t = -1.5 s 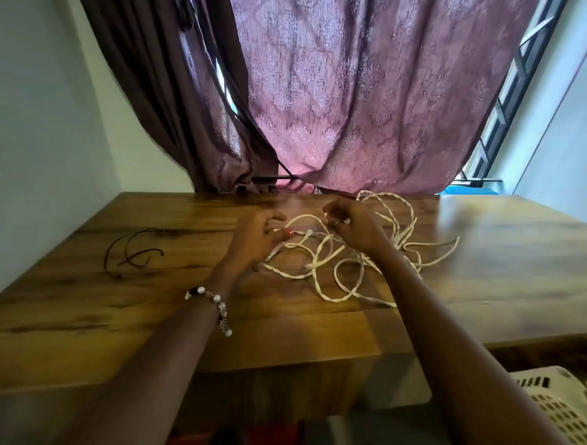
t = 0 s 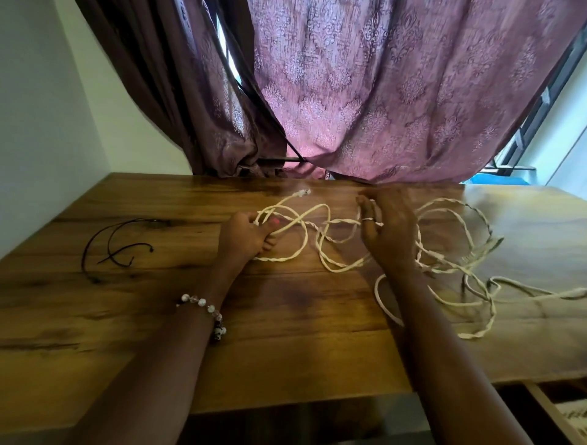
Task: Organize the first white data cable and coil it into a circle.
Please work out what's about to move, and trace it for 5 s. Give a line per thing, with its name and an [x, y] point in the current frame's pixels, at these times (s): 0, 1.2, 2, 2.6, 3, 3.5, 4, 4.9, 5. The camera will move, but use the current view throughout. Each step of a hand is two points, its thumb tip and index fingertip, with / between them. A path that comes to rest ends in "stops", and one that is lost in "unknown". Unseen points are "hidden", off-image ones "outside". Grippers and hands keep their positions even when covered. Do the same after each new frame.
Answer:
smooth white data cable: [417, 252] [409, 251] [423, 237] [376, 210] [370, 240] [364, 231] [448, 147] [416, 210] [435, 193]
twisted white data cable: [431, 257] [423, 251] [390, 253] stops
left hand: [278, 217]/[276, 223] [249, 199]/[258, 211] [252, 201]/[233, 199] [298, 202]/[304, 212] [271, 159]/[286, 169] [282, 150]/[284, 154] [342, 160]/[329, 114] [296, 141]/[309, 148] [297, 144]/[309, 151]
right hand: [367, 194]/[364, 195] [311, 259]/[325, 247] [396, 189]/[384, 195] [354, 211]/[364, 202] [381, 246]/[387, 239] [380, 261]/[376, 248] [469, 125]/[458, 129] [453, 239]/[459, 237] [468, 208]/[470, 213]

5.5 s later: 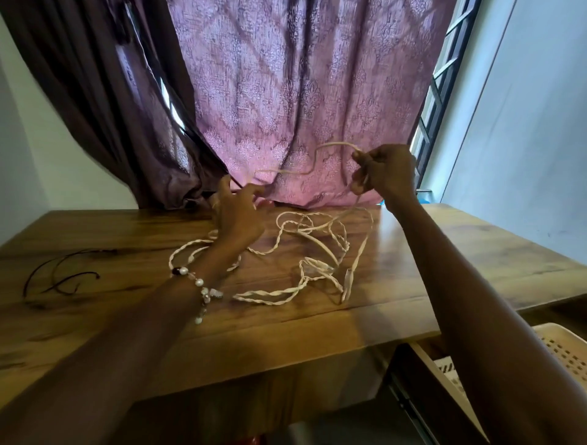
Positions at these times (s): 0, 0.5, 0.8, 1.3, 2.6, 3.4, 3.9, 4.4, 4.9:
smooth white data cable: [344, 147] [370, 185] [357, 200] [346, 223] [357, 221] [341, 211] [340, 214] [351, 213] [332, 213]
twisted white data cable: [303, 264] [311, 265] [310, 265] [310, 264] [314, 257] [305, 258] [291, 258] [302, 265] [302, 265]
left hand: [271, 201]/[267, 195] [316, 247]/[309, 247] [285, 201]/[289, 209] [280, 213]/[283, 208] [322, 219]/[321, 232] [299, 219]/[296, 230] [266, 216]/[269, 228] [327, 224]/[353, 202] [332, 260]/[337, 255]
right hand: [357, 152]/[357, 165] [388, 138]/[376, 135] [360, 176]/[352, 172] [359, 249]/[346, 239] [387, 199]/[387, 210] [383, 188]/[369, 191] [423, 218]/[410, 219] [390, 213]/[377, 211] [400, 229]/[386, 229]

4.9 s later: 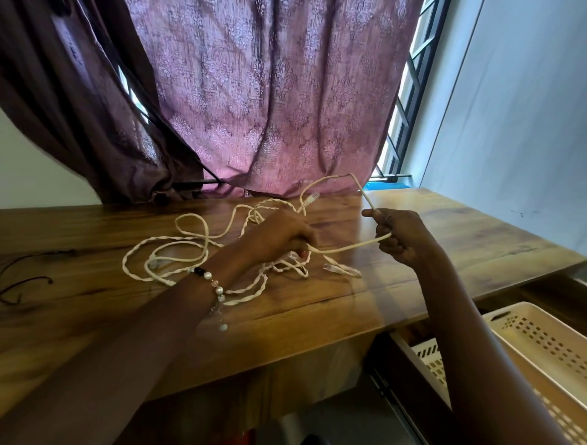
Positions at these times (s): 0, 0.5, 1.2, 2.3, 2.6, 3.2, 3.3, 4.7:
smooth white data cable: [307, 202] [310, 195] [305, 157] [216, 219] [212, 205] [160, 201] [161, 219] [241, 202]
twisted white data cable: [275, 264] [275, 264] [295, 260] [280, 232] stops
left hand: [308, 251]/[313, 246] [265, 196]/[265, 189] [324, 228]/[318, 219] [182, 227]/[182, 228] [144, 202]/[150, 207] [141, 204]/[150, 211] [144, 219]/[153, 218] [163, 219]/[173, 229]
right hand: [378, 216]/[364, 216] [380, 219]/[374, 220] [359, 121]/[345, 118] [244, 252]/[233, 246] [275, 231]/[272, 228] [195, 213]/[181, 211] [191, 222]/[183, 223] [213, 218]/[205, 218]

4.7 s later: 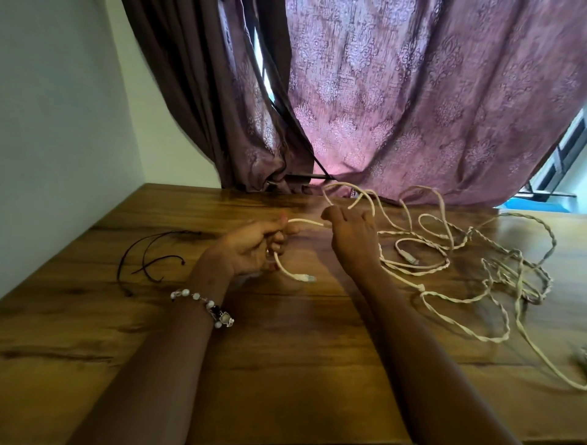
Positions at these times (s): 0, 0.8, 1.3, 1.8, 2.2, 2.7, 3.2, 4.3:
smooth white data cable: [376, 211] [385, 211] [392, 239] [388, 239] [372, 252] [314, 240] [306, 249] [291, 241]
left hand: [289, 218]/[298, 232] [285, 207]/[286, 192] [303, 213]/[313, 235] [257, 189]/[275, 199] [273, 200]/[284, 203] [301, 210]/[317, 241] [297, 214]/[317, 235] [236, 182]/[248, 184]
right hand: [339, 225]/[326, 222] [298, 232]/[294, 232] [332, 222]/[332, 219] [328, 242]/[323, 234] [301, 251]/[293, 253] [321, 217]/[321, 210] [314, 231]/[300, 212] [311, 244]/[300, 236]

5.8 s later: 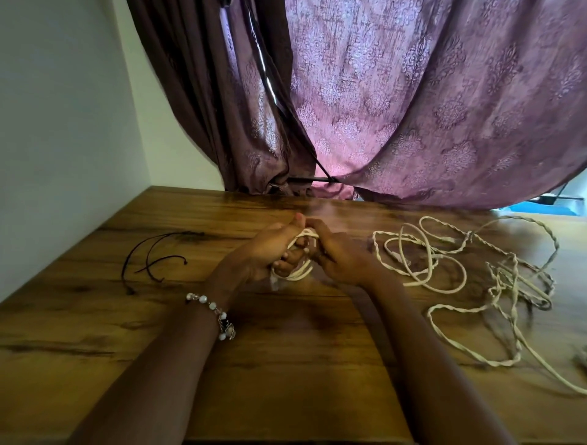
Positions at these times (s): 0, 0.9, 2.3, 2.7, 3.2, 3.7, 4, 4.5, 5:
smooth white data cable: [298, 254] [277, 233] [320, 255] [313, 255] [279, 224] [254, 221] [286, 243] [308, 248] [304, 247]
left hand: [303, 213]/[302, 247] [260, 189]/[274, 199] [319, 223]/[331, 237] [298, 215]/[298, 238] [245, 188]/[257, 197] [220, 180]/[229, 188] [288, 213]/[298, 224] [290, 204]/[315, 231] [296, 210]/[299, 231]
right hand: [304, 247]/[301, 222] [310, 253]/[298, 245] [332, 230]/[321, 241] [343, 239]/[339, 229] [314, 259]/[302, 228] [302, 287]/[277, 279] [309, 225]/[300, 216] [327, 218]/[325, 220] [310, 225]/[306, 210]

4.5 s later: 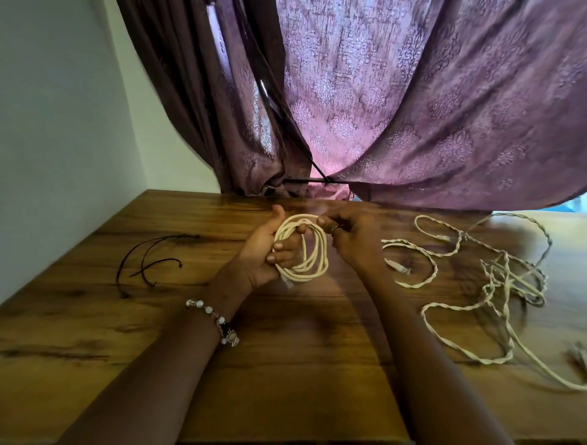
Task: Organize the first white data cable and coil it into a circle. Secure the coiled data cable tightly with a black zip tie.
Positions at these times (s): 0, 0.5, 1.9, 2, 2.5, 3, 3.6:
smooth white data cable: [301, 249] [296, 248] [288, 260] [283, 261] [257, 264] [259, 237] [265, 242]
black zip tie: [156, 241] [156, 241] [156, 241] [156, 241] [160, 238] [186, 232] [181, 204]
left hand: [282, 205]/[307, 232] [288, 211]/[291, 232] [274, 221]/[279, 231] [256, 221]/[261, 232] [142, 248]/[149, 243] [189, 235]/[194, 230] [189, 203]/[189, 209]
right hand: [320, 219]/[318, 221] [302, 226]/[299, 211] [297, 223]/[295, 240] [295, 223]/[293, 246] [271, 223]/[268, 246] [272, 207]/[268, 219] [279, 210]/[274, 223]

